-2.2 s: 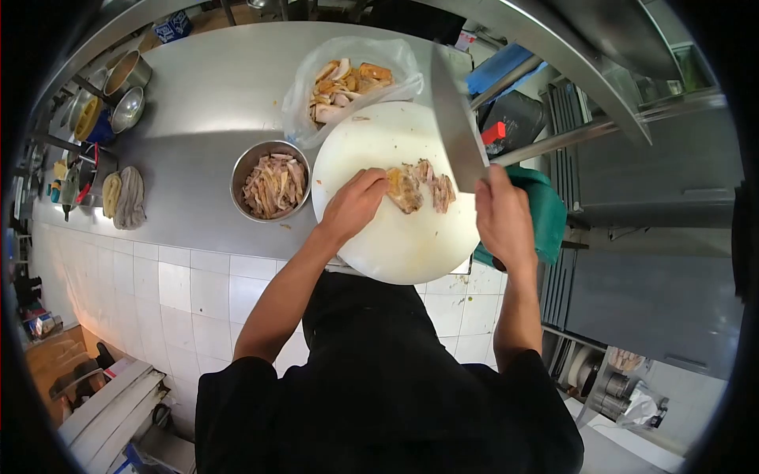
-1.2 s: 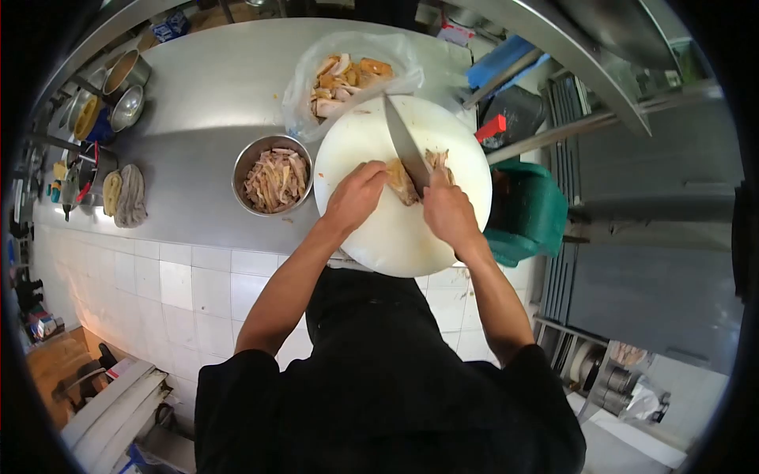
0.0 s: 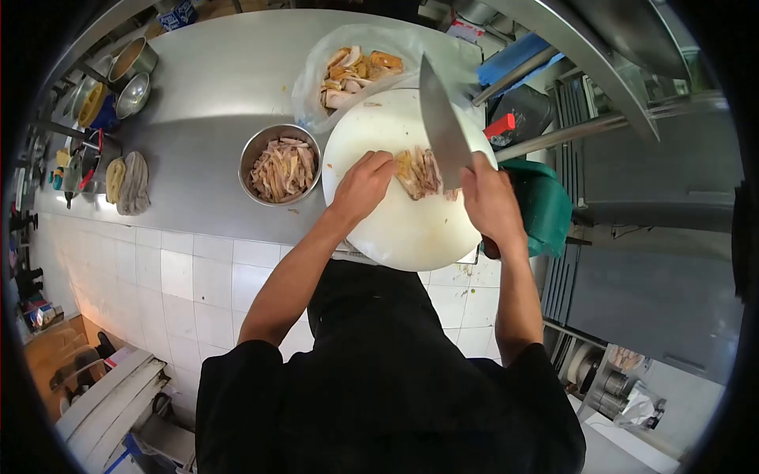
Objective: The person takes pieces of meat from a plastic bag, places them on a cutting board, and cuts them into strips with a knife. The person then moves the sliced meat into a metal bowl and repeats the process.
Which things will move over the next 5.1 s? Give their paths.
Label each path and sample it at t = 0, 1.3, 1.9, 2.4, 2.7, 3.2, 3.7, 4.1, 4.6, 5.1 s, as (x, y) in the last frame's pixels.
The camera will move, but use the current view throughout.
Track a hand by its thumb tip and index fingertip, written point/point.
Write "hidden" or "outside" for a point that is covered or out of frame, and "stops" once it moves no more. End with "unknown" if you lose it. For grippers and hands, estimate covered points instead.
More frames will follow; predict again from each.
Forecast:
large cleaver with dark handle: (446, 133) (414, 141) (415, 140) (487, 151) (509, 191) (496, 183) (510, 192) (492, 169) (438, 146) (437, 143)
meat piece with yellow skin: (415, 173) (402, 176) (402, 162) (432, 171) (427, 171) (429, 170) (433, 170) (437, 172) (411, 171) (411, 171)
left hand: (389, 175)/(393, 170) (345, 173)/(346, 167) (332, 174)/(333, 170) (399, 166)/(416, 155) (379, 186)/(393, 169) (405, 221)/(423, 176) (413, 226)/(434, 180) (421, 217)/(432, 168) (367, 197)/(369, 186) (365, 177)/(370, 156)
right hand: (465, 171)/(471, 168) (427, 165)/(430, 168) (433, 162)/(433, 156) (494, 191)/(491, 192) (507, 239)/(510, 225) (502, 237)/(502, 212) (512, 245)/(513, 220) (493, 223)/(499, 209) (453, 190)/(459, 183) (446, 182)/(454, 176)

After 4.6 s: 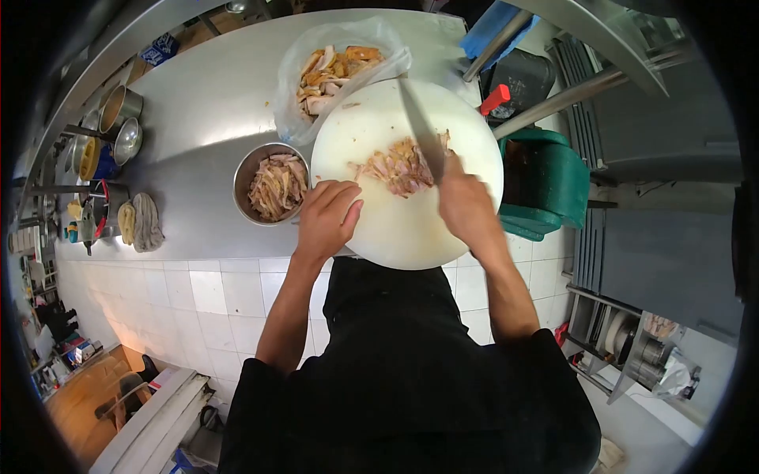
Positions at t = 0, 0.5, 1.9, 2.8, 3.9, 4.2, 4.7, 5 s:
large cleaver with dark handle: (423, 136) (422, 133) (493, 188) (308, 188) (412, 144) (342, 181) (439, 156) (469, 169)
meat piece with yellow skin: (403, 166) (403, 166) (424, 164) (287, 187) hidden hidden hidden hidden
left hand: (358, 203)/(358, 191) (354, 182)/(354, 160) (418, 169)/(388, 135) (275, 173)/(250, 158) (431, 156)/(392, 119) (327, 165)/(296, 137) (334, 104)/(328, 82) (332, 110)/(330, 106)
right hand: (446, 180)/(453, 171) (438, 173)/(447, 165) (514, 214)/(520, 215) (334, 194)/(350, 182) (430, 179)/(443, 178) (362, 193)/(372, 187) (471, 189)/(476, 184) (491, 205)/(495, 203)

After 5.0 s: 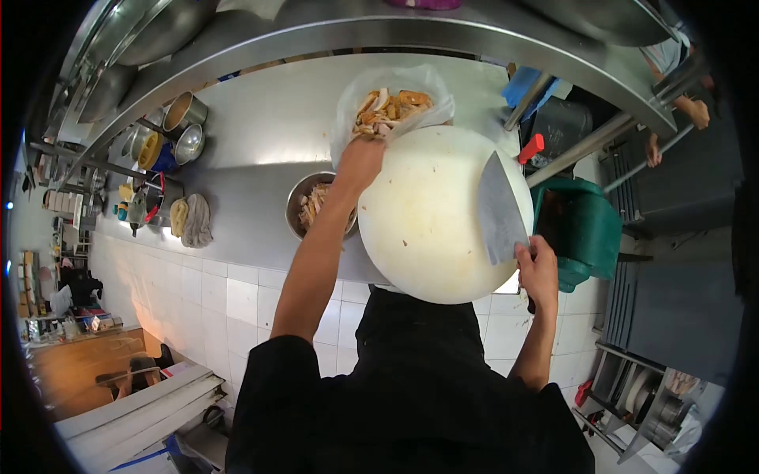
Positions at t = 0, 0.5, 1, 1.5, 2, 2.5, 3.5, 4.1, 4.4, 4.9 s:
large cleaver with dark handle: (500, 213) (485, 221) (488, 227) (486, 228) (486, 229) (486, 231) (486, 236) stops
clear plastic bag of meat: (390, 111) (390, 115) (365, 131) stops
pale floppy meat slice: hidden hidden hidden hidden hidden hidden hidden (367, 113) (373, 116) (397, 122)
left hand: (382, 149)/(380, 145) (346, 130)/(332, 100) (309, 155)/(308, 129) (400, 130)/(404, 123) (376, 128)/(383, 114) (376, 123)/(383, 118) (361, 128)/(368, 119) (354, 114)/(358, 116) (359, 113)/(364, 113) (377, 113)/(385, 107)
right hand: (519, 248)/(523, 247) (500, 259)/(507, 256) (500, 265)/(508, 264) (499, 267)/(508, 262) (498, 267)/(509, 263) (500, 269)/(511, 264) (504, 272)/(515, 266) (510, 273)/(517, 264) (500, 285)/(503, 275) (507, 281)/(508, 271)

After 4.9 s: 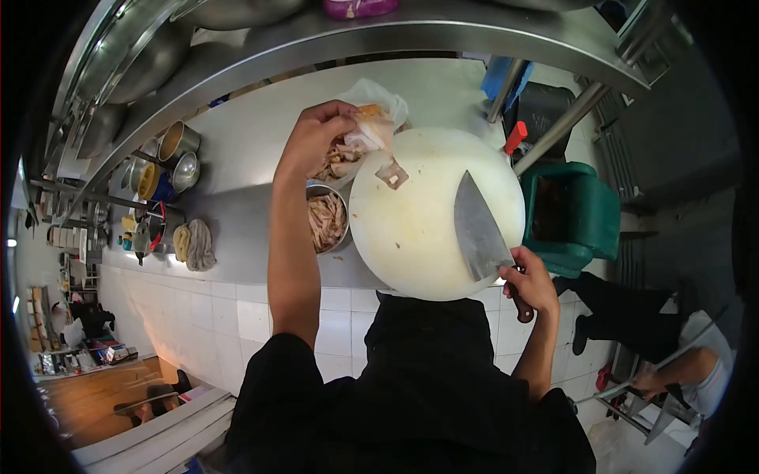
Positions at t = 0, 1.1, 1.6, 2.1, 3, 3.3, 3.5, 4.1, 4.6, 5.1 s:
large cleaver with dark handle: (479, 232) (480, 226) (480, 226) (481, 195) (413, 182) (410, 183) (403, 186) (407, 163) (435, 183) (442, 168)
pale floppy meat slice: (372, 128) (396, 232) (408, 215) (414, 221) (410, 219) (410, 218) (408, 220) (408, 219) (416, 215) (418, 215)
small brownish meat slice: (393, 175) (383, 190) (407, 197) (413, 202) (393, 203) (391, 203) (389, 204) (385, 201) (402, 199) (402, 199)
left hand: (352, 122)/(359, 116) (385, 247)/(382, 234) (404, 232)/(405, 184) (400, 240)/(400, 215) (395, 234)/(391, 219) (395, 232)/(391, 218) (396, 235)/(392, 221) (397, 235)/(393, 220) (398, 231)/(393, 219) (401, 235)/(399, 222)
right hand: (503, 271)/(504, 261) (506, 264)/(510, 254) (507, 263)/(509, 254) (501, 242)/(505, 225) (448, 216)/(450, 206) (443, 212)/(448, 200) (433, 220)/(442, 209) (438, 206)/(449, 194) (462, 205)/(467, 198) (458, 192)/(463, 183)

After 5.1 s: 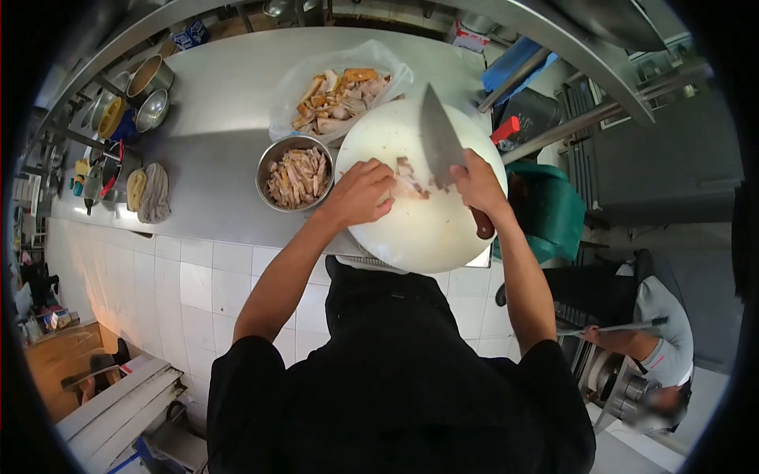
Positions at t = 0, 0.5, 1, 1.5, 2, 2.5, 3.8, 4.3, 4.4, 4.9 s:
large cleaver with dark handle: (441, 142) (479, 152) (476, 150) (469, 168) (411, 155) (401, 151) (459, 186) (472, 195) (485, 205) (454, 195)
pale floppy meat slice: (409, 184) (412, 193) (417, 193) (393, 185) (396, 184) (394, 182) (424, 186) (424, 186) (424, 186) hidden
left hand: (389, 201)/(390, 187) (405, 202)/(409, 189) (403, 208)/(415, 197) (381, 192)/(385, 179) (378, 193)/(389, 183) (380, 192)/(389, 181) (389, 206)/(390, 196) (328, 105)/(327, 91) (345, 113)/(343, 97) (452, 172)/(429, 141)
right hand: (454, 168)/(458, 160) (489, 193)/(485, 183) (482, 196)/(480, 184) (483, 213)/(487, 200) (436, 197)/(439, 188) (424, 198)/(429, 188) (483, 238)/(484, 219) (491, 242)/(490, 229) (515, 244)/(515, 232) (463, 230)/(480, 231)

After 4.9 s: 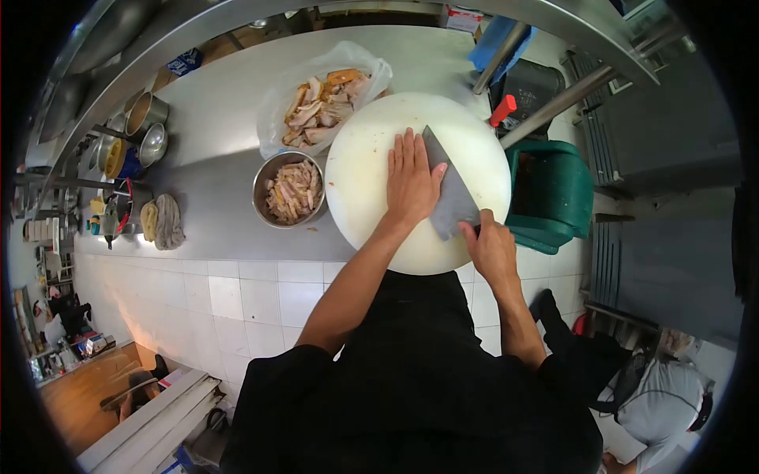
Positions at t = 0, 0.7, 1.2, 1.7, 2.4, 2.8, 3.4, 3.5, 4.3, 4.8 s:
large cleaver with dark handle: (449, 190) (364, 196) (452, 200) (455, 205) (459, 212) (466, 168) (406, 151) (410, 150) (409, 141) (404, 147)
pink rectangular meat slice: hidden hidden hidden (312, 76) (383, 174) (410, 192) (407, 192) stops
left hand: (444, 166)/(416, 136) (289, 166)/(287, 157) (367, 73)/(367, 68) (319, 80)/(328, 57) (353, 122)/(348, 102) (387, 212)/(401, 195) (386, 204)/(391, 197) stops
right hand: (462, 226)/(481, 224) (403, 218)/(419, 208) (481, 250)/(487, 238) (482, 253)/(489, 242) (489, 255)/(490, 249) (486, 221)/(492, 212) (442, 199)/(446, 187) (448, 196)/(452, 184) (446, 198)/(449, 181) (438, 195)/(440, 176)

